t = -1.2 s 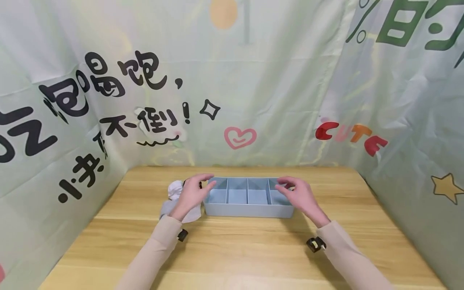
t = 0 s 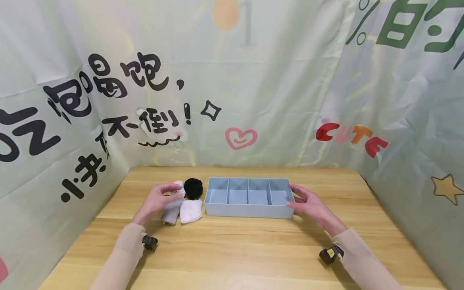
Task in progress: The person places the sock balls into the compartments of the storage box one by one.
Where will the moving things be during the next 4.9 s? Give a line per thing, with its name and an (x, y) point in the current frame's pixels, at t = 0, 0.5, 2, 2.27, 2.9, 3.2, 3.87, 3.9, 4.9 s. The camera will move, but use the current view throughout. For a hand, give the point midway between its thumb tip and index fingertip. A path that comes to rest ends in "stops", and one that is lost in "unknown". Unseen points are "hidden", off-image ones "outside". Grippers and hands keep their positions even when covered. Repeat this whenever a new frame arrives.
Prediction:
gray sock ball: (171, 213) (171, 213) (166, 211) (169, 203) (185, 192) (190, 189) (205, 185) (206, 185) (214, 190)
left hand: (184, 194) (180, 202) (174, 208) (175, 202) (189, 190) (193, 187) (208, 186) (208, 186) (218, 189)

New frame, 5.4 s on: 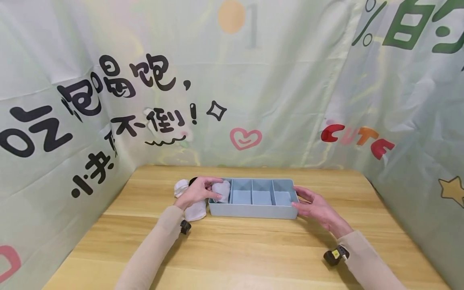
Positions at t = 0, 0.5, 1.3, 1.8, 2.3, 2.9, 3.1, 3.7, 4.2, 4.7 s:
white sock ball: (196, 210) (196, 210) (196, 210) (196, 210) (195, 209) (196, 210) (196, 210) (196, 198) (200, 190) (208, 183)
left hand: (226, 190) (224, 189) (205, 194) (202, 200) (201, 207) (202, 206) (202, 205) (202, 193) (206, 189) (214, 185)

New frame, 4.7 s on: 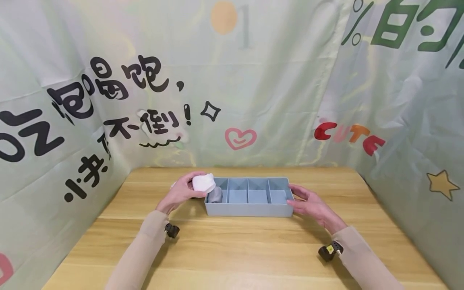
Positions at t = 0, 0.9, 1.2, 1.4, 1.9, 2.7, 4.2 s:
white sock ball: (204, 184) (220, 182) (224, 183) (228, 184) (235, 188) (237, 197) (237, 197)
left hand: (210, 185) (227, 182) (230, 182) (234, 183) (242, 188) (242, 189) (196, 182)

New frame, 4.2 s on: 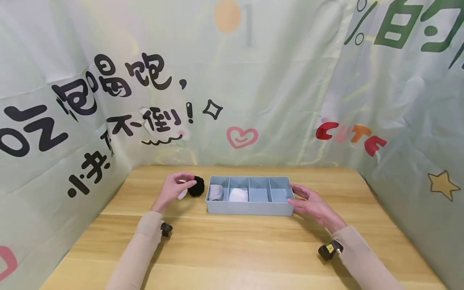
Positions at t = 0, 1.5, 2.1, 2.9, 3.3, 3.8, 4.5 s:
white sock ball: (181, 192) (179, 188) (178, 190) (178, 183) (183, 178) (193, 175) (210, 173)
left hand: (198, 180) (183, 185) (185, 189) (184, 181) (190, 175) (200, 170) (218, 169)

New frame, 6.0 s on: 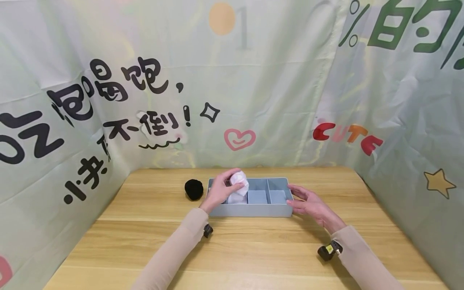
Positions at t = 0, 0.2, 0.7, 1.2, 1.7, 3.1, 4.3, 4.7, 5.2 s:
white sock ball: (239, 183) (244, 185) (253, 184) (257, 189) (260, 198) stops
left hand: (247, 178) (251, 179) (259, 181) (263, 185) (261, 185) (222, 179) (199, 179) (203, 182) (203, 185)

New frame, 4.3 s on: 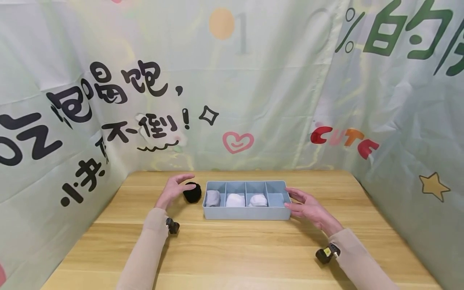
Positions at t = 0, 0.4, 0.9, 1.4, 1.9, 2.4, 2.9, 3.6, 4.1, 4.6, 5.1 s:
black sock ball: (192, 193) (192, 192) (192, 192) (193, 194) (191, 183) (198, 177) (215, 176) (236, 180) (252, 182) (269, 187) (275, 193)
left hand: (198, 181) (201, 185) (201, 188) (200, 189) (198, 177) (203, 170) (221, 175) (241, 179) (257, 181) (274, 185) (281, 190)

